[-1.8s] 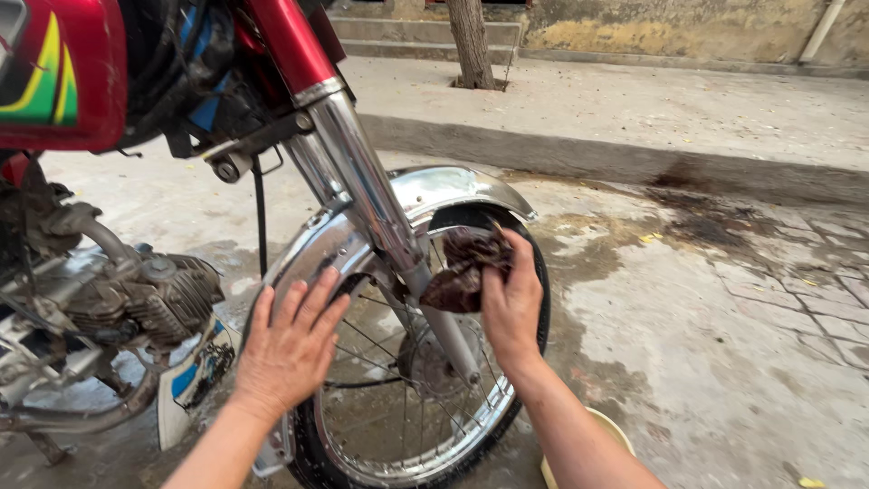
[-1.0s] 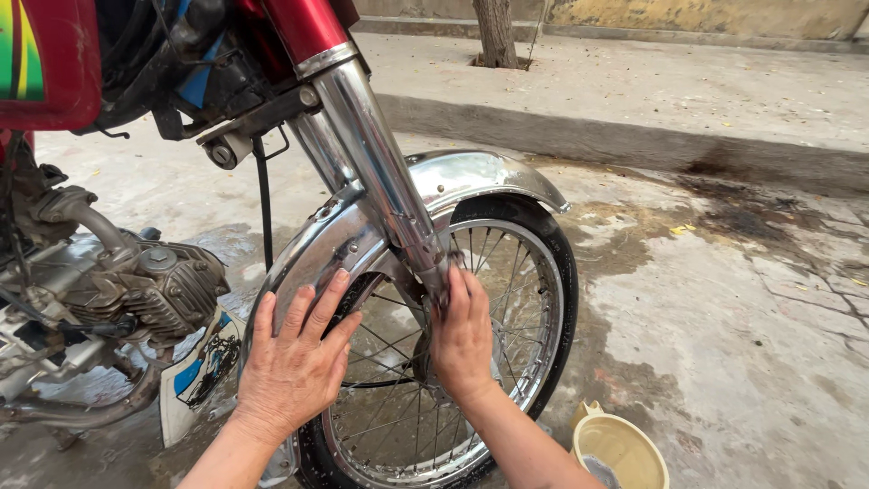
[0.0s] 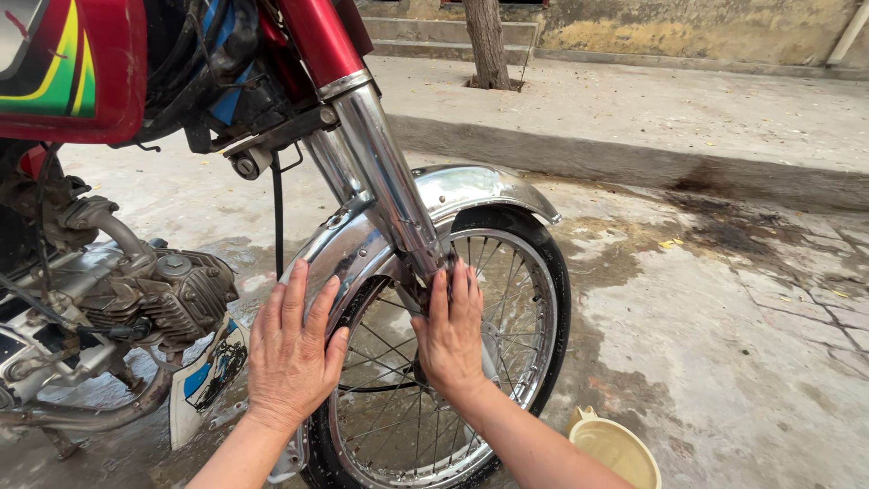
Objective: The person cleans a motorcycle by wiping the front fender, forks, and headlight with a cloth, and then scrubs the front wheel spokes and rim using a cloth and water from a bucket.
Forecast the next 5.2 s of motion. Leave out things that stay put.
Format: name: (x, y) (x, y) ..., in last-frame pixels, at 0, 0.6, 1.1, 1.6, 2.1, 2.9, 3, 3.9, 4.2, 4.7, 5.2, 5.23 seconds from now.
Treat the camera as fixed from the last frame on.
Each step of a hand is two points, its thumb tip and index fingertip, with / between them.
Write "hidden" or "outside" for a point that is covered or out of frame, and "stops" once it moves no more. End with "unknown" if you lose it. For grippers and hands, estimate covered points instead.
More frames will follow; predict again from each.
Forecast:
dark maroon patterned cloth: (445, 269) (438, 266) (453, 284) (480, 352) (482, 379) (413, 248) (409, 239) (471, 338) (492, 386) (434, 339) (333, 292) (325, 277)
left hand: (343, 333)/(329, 277) (347, 333)/(333, 276) (344, 335)/(334, 278) (340, 340)/(333, 283) (338, 346)/(336, 291) (347, 350)/(339, 289) (346, 348)/(340, 287) (343, 346)/(341, 289) (343, 354)/(338, 292) (426, 388)/(421, 326) (342, 310)/(333, 254) (340, 308)/(327, 253)
right hand: (418, 320)/(443, 271) (430, 291)/(450, 250) (444, 324)/(458, 281) (471, 376)/(487, 333) (495, 399)/(491, 345) (401, 279)/(427, 227) (401, 271)/(423, 220) (463, 361)/(480, 324) (498, 409)/(508, 359) (437, 356)/(438, 300) (377, 315)/(398, 248) (389, 302)/(414, 237)

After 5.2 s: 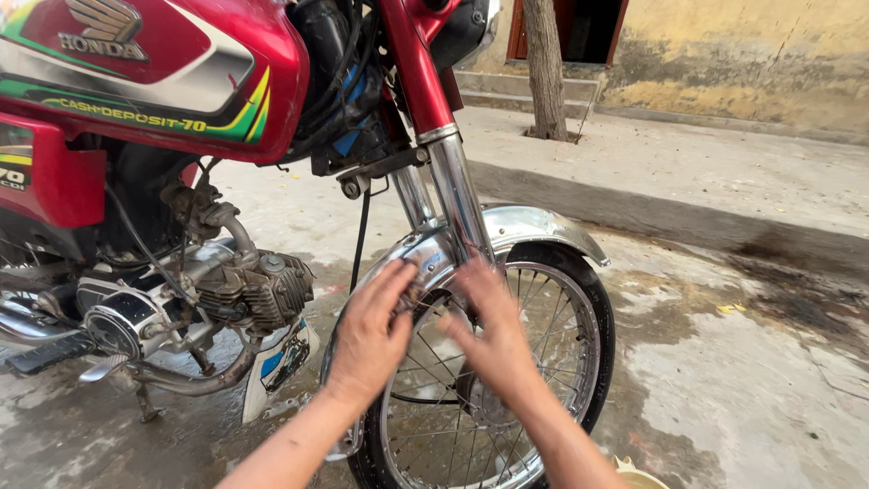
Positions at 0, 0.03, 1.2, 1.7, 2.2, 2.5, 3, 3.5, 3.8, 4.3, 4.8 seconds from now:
dark maroon patterned cloth: (405, 296) (400, 283) (434, 215) (438, 317) (374, 365) (414, 342) (566, 215) (509, 255) (525, 298) (446, 297) (438, 289)
left hand: (409, 312)/(409, 265) (408, 310)/(404, 264) (441, 239)/(436, 221) (415, 347)/(433, 346) (359, 284)/(364, 275) (351, 291)/(360, 290) (363, 290)/(370, 282) (453, 222)/(443, 176) (448, 224)/(446, 210) (467, 327)/(451, 322) (438, 266)/(420, 279)
right hand: (438, 321)/(461, 267) (448, 311)/(475, 259) (470, 297)/(499, 255) (476, 309)/(501, 258) (362, 310)/(359, 299) (390, 316)/(388, 323) (545, 154)/(547, 143) (464, 188)/(451, 188) (482, 197)/(477, 190) (517, 292)/(514, 287) (506, 253)/(515, 259)

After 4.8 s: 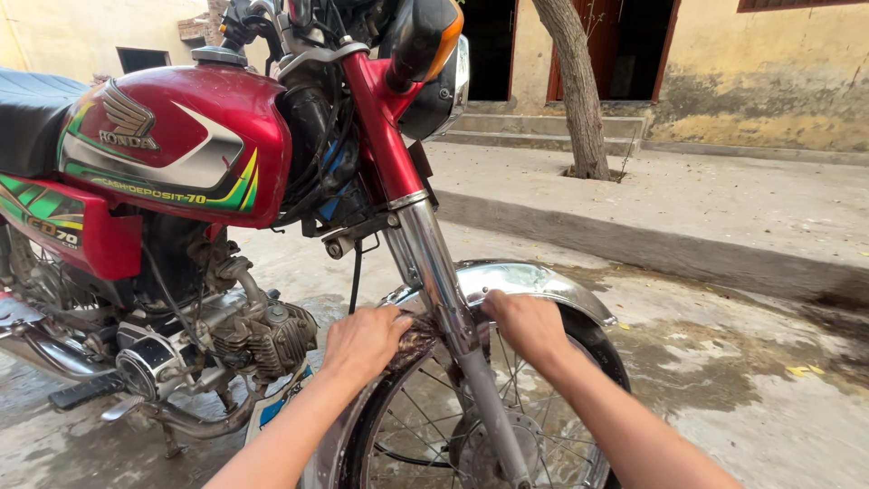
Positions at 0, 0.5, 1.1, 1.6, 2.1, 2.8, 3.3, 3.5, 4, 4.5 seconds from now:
dark maroon patterned cloth: (414, 340) (447, 312) (431, 384) (377, 355) (309, 293) (422, 363) (426, 348) (421, 360) (380, 345) (349, 418)
left hand: (410, 318)/(396, 330) (411, 283)/(409, 282) (406, 409)/(388, 401) (327, 357)/(319, 357) (237, 264)/(243, 262) (412, 315)/(397, 281) (417, 276)/(413, 282) (413, 290)/(408, 268) (398, 353)/(385, 308) (358, 414)/(339, 373)
right hand: (487, 306)/(498, 311) (468, 284)/(476, 281) (511, 392)/(514, 382) (513, 413)/(508, 366) (458, 418)/(483, 344) (454, 403)/(480, 347) stops

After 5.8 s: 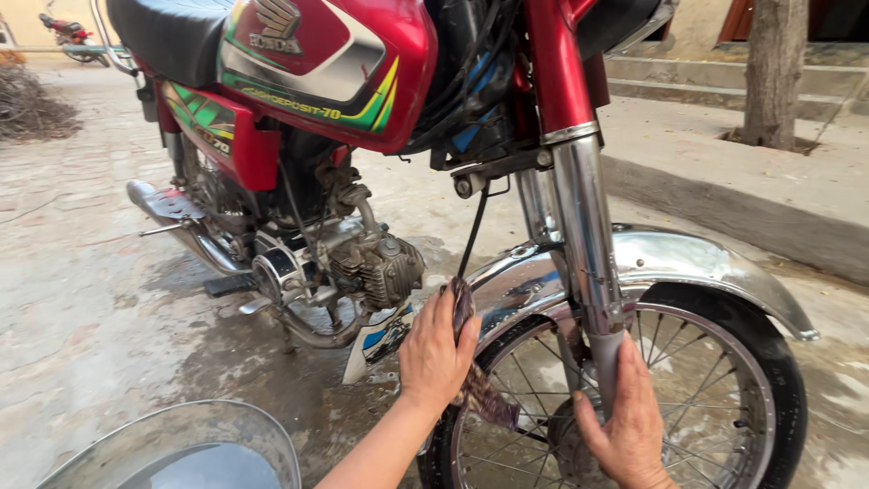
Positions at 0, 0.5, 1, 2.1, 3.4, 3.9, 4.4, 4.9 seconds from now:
dark maroon patterned cloth: (470, 353) (435, 386) (536, 420) (681, 277) (719, 320) (741, 345) (697, 316) (662, 244)
left hand: (473, 318)/(444, 287) (466, 415)/(403, 351) (514, 439)/(547, 391) (522, 315)/(525, 254) (509, 326)/(517, 261) stops
right hand: (579, 396)/(631, 341) (577, 404)/(632, 337) (586, 438)/(618, 345) (677, 272)/(699, 218) (734, 240)/(728, 240) (776, 275)/(774, 278) (719, 250)/(726, 232) (604, 241)/(612, 213)

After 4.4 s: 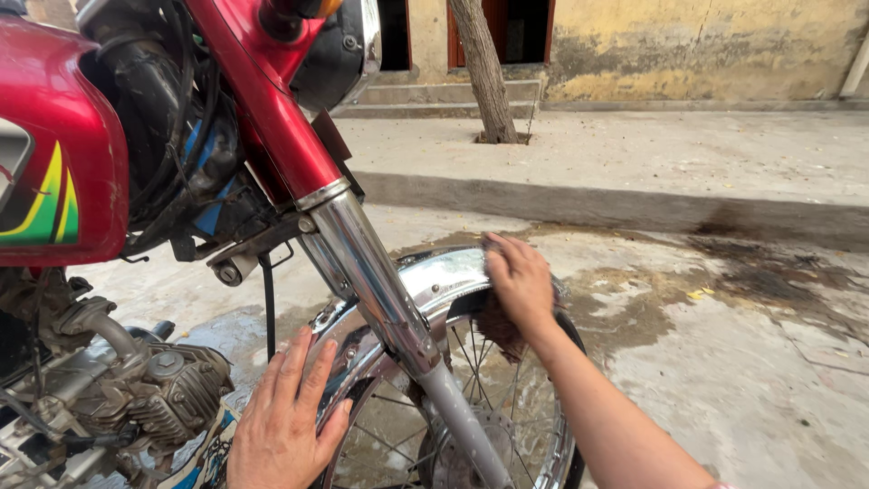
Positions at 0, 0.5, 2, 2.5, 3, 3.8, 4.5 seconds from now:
dark maroon patterned cloth: (500, 315) (451, 271) (504, 318) (511, 318) (460, 307) (433, 272) (453, 277)
right hand: (494, 255)/(495, 237) (403, 285)/(401, 255) (503, 253)/(507, 242) (513, 255)/(514, 244) (444, 255)/(445, 237) (419, 273)/(419, 245) (440, 266)/(439, 240)

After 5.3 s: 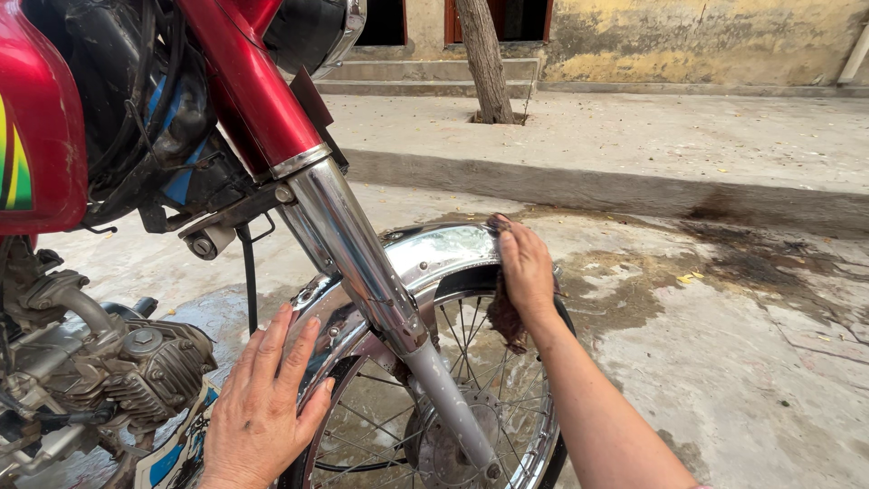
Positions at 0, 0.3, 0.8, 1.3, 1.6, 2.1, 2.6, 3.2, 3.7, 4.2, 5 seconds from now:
dark maroon patterned cloth: (504, 302) (531, 309) (520, 278) (501, 263) (450, 258) (409, 241) (443, 227) (499, 244) (552, 281) (513, 293) (521, 326)
right hand: (506, 231)/(505, 221) (539, 249)/(538, 242) (516, 274)/(529, 238) (488, 277)/(495, 239) (432, 290)/(436, 248) (394, 249)/(396, 225) (443, 230)/(451, 216) (506, 239)/(511, 227) (550, 287)/(567, 266) (510, 302)/(508, 273) (542, 337)/(541, 296)

